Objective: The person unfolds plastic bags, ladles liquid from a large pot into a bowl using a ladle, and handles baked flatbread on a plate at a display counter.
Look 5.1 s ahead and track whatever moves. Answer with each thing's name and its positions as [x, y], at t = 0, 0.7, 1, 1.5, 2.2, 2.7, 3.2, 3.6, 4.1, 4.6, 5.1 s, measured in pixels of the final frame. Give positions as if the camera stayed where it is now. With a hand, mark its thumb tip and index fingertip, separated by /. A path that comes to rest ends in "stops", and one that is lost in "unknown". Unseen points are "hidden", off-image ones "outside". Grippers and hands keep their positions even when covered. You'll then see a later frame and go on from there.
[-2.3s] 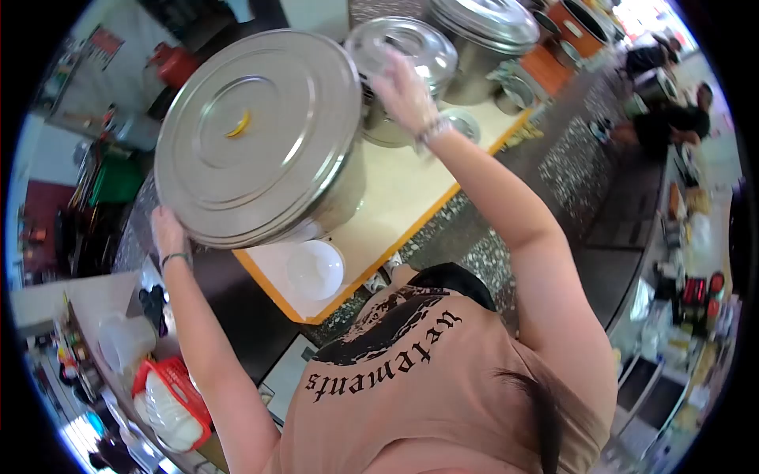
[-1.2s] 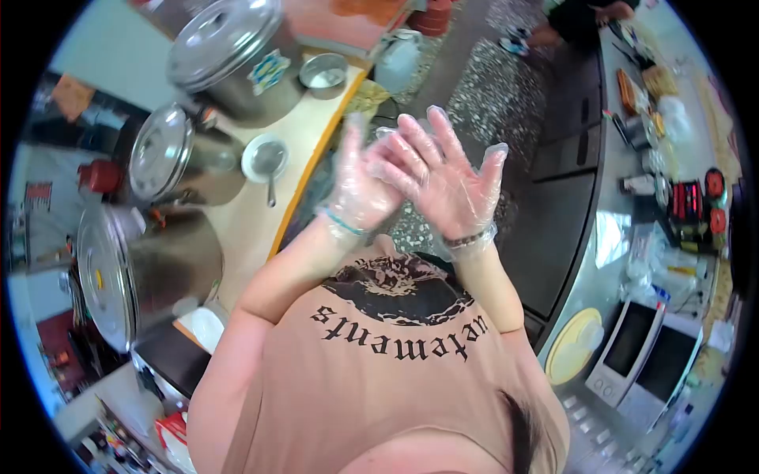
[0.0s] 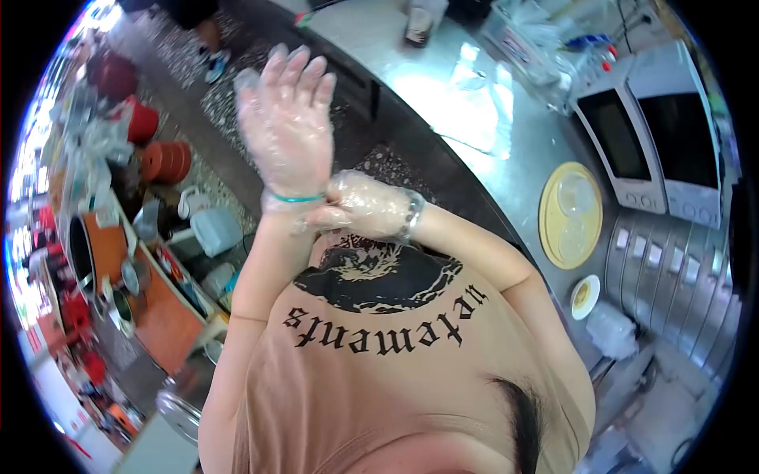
stack of clear plastic bags: [480, 104] [480, 104] [480, 104] [493, 100] [479, 90] [484, 85] [504, 85] [497, 103] [564, 157] [504, 69] [486, 72]
clear plastic bag: hidden hidden hidden hidden hidden hidden hidden hidden [506, 39] [478, 75] [455, 85]
left hand: [237, 89]/[285, 50] outside [484, 59]/[473, 69] [470, 79]/[459, 81] [471, 61]/[468, 67] [453, 59]/[443, 55] [507, 72]/[518, 61] [496, 67]/[494, 61] [503, 4]/[493, 8] [490, 66]/[480, 60] [445, 54]/[439, 57]
right hand: [308, 224]/[308, 208] [471, 72]/[508, 67] [477, 35]/[519, 43] [483, 94]/[491, 88] [513, 83]/[510, 90] [534, 101]/[535, 95] [539, 85]/[534, 67] [521, 115]/[524, 107] [584, 154]/[588, 147] [529, 70]/[526, 59] [517, 79]/[516, 78]

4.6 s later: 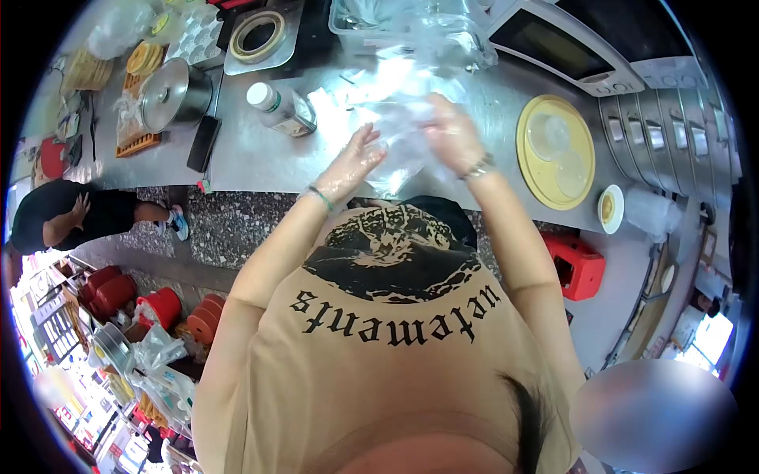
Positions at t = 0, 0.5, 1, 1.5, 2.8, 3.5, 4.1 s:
stack of clear plastic bags: [403, 124] [387, 112] [369, 128] [368, 130] [381, 119] [359, 124] [359, 124]
clear plastic bag: [385, 160] [372, 162] [377, 168] [371, 166] [224, 194] [226, 199] [220, 180]
left hand: [389, 149]/[373, 128] [339, 139]/[336, 145] [357, 142]/[354, 144] [361, 139]/[359, 144] [174, 217]/[172, 216] [211, 202]/[194, 203] [202, 196]/[197, 194]
right hand: [429, 118]/[416, 102] [422, 101]/[420, 97] [384, 124]/[383, 119] [368, 135]/[370, 123] [376, 136]/[367, 100] [243, 167]/[250, 172] [264, 127]/[266, 135]

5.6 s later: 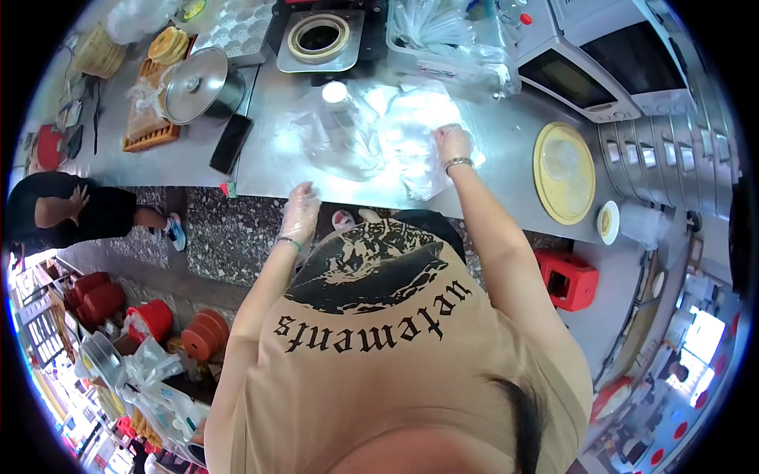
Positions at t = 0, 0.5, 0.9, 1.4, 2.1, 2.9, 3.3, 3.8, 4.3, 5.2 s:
stack of clear plastic bags: [425, 140] [424, 142] [431, 154] [437, 140] [425, 145] stops
clear plastic bag: hidden [440, 123] [534, 122] [516, 115] [502, 126] [489, 115] [456, 135] [462, 143] [349, 40] [304, 108]
left hand: [316, 198]/[309, 181] [422, 141]/[412, 140] [391, 147]/[384, 148] [460, 155]/[474, 128] [507, 143]/[515, 130] [483, 120]/[476, 122] [479, 132]/[467, 138] [480, 155]/[479, 110] [271, 59]/[270, 44] [303, 94]/[303, 74]
right hand: [436, 134]/[441, 136] [468, 118]/[468, 119] [583, 109]/[573, 107] [546, 101]/[538, 107] [574, 116]/[563, 117] [559, 117]/[563, 108] [514, 122]/[504, 126] [510, 134]/[510, 138] [445, 40]/[441, 38] [440, 138]/[463, 120]

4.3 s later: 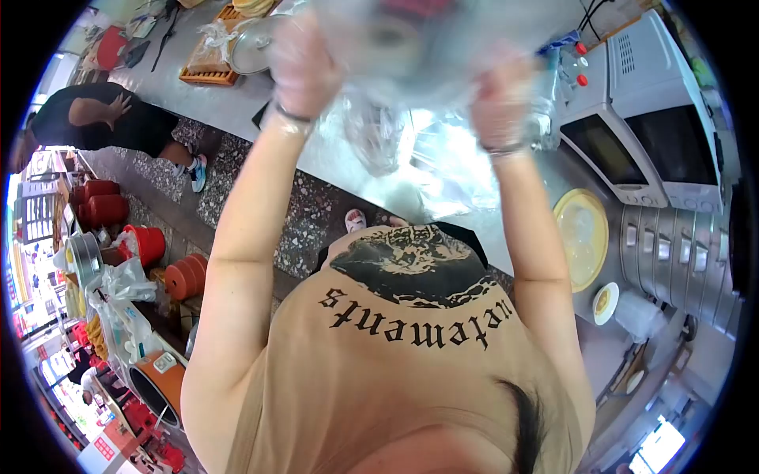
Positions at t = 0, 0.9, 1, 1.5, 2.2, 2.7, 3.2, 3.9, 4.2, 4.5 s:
clear plastic bag: [409, 47] [353, 98] [341, 105] stops
clear plastic bag: hidden hidden hidden [514, 160] [503, 187] [480, 152] [478, 158] [468, 169] [433, 137] [360, 100]
left hand: [332, 38]/[335, 25] [354, 82]/[360, 64] [358, 79]/[350, 41] [439, 166]/[448, 144] [481, 160]/[484, 166] [478, 159]/[479, 143] [465, 150]/[457, 156] [439, 147]/[423, 157] [380, 131]/[363, 122] [343, 98]/[337, 107]
right hand: [484, 65]/[479, 62] [466, 165]/[492, 156] [469, 173]/[488, 167] [525, 154]/[522, 153] [534, 160]/[542, 128] [472, 173]/[480, 154] [460, 171]/[473, 156] [507, 144]/[501, 146] [501, 117]/[493, 116] [418, 88]/[434, 80]

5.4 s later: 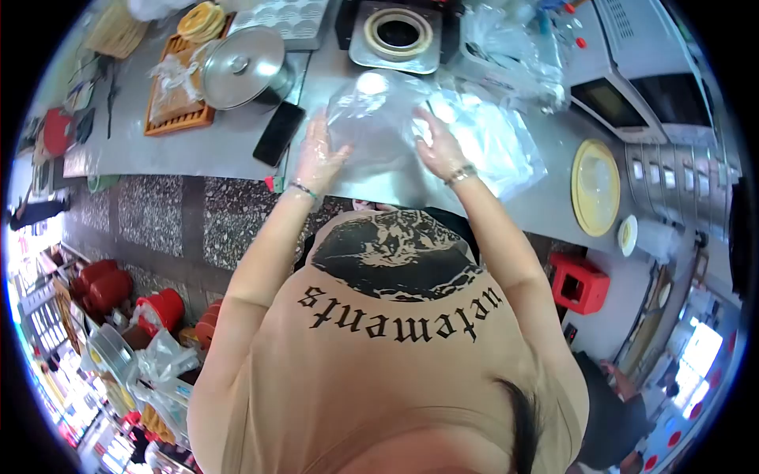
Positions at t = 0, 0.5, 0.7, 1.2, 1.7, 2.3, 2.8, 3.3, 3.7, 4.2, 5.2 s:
clear plastic bag: [377, 136] [379, 116] [379, 116] [379, 116] [379, 116] [379, 116] [379, 116] [379, 116] [379, 116] hidden hidden
clear plastic bag: hidden [519, 130] [531, 145] [533, 159] [524, 169] [497, 131] [494, 119] [512, 151] [504, 133] [371, 113] hidden
left hand: [340, 138]/[315, 107] [406, 191]/[405, 176] [490, 157]/[490, 112] [525, 146]/[517, 153] [522, 129]/[520, 134] [492, 118]/[492, 123] [489, 113]/[479, 127] [438, 131]/[433, 144] [465, 131]/[465, 113] [343, 136]/[340, 133] [192, 318]/[190, 315]
right hand: [420, 135]/[421, 112] [516, 142]/[513, 140] [534, 144]/[524, 141] [562, 135]/[567, 130] [545, 153]/[542, 153] [523, 131]/[520, 122] [514, 126]/[510, 122] [577, 136]/[576, 137] [543, 138]/[546, 126] [409, 73]/[391, 60] [94, 335]/[99, 337]

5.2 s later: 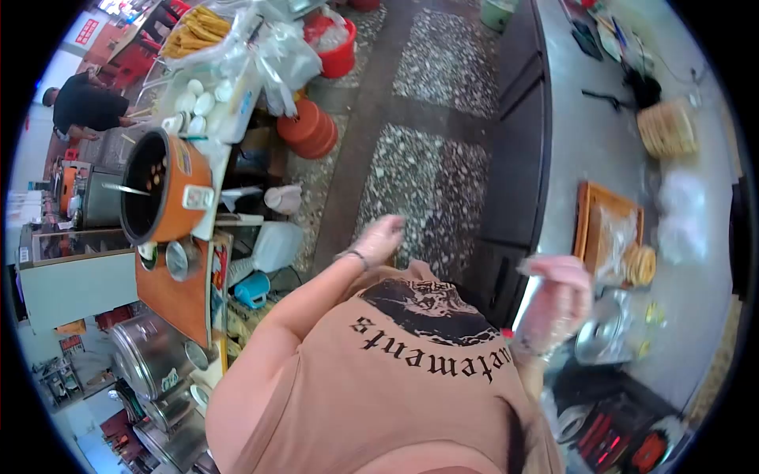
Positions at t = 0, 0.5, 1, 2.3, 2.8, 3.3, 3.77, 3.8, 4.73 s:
left hand: [400, 231]/[400, 219] [358, 50]/[356, 51] outside outside outside outside unknown
right hand: [566, 279]/[550, 271] outside outside outside outside outside stops

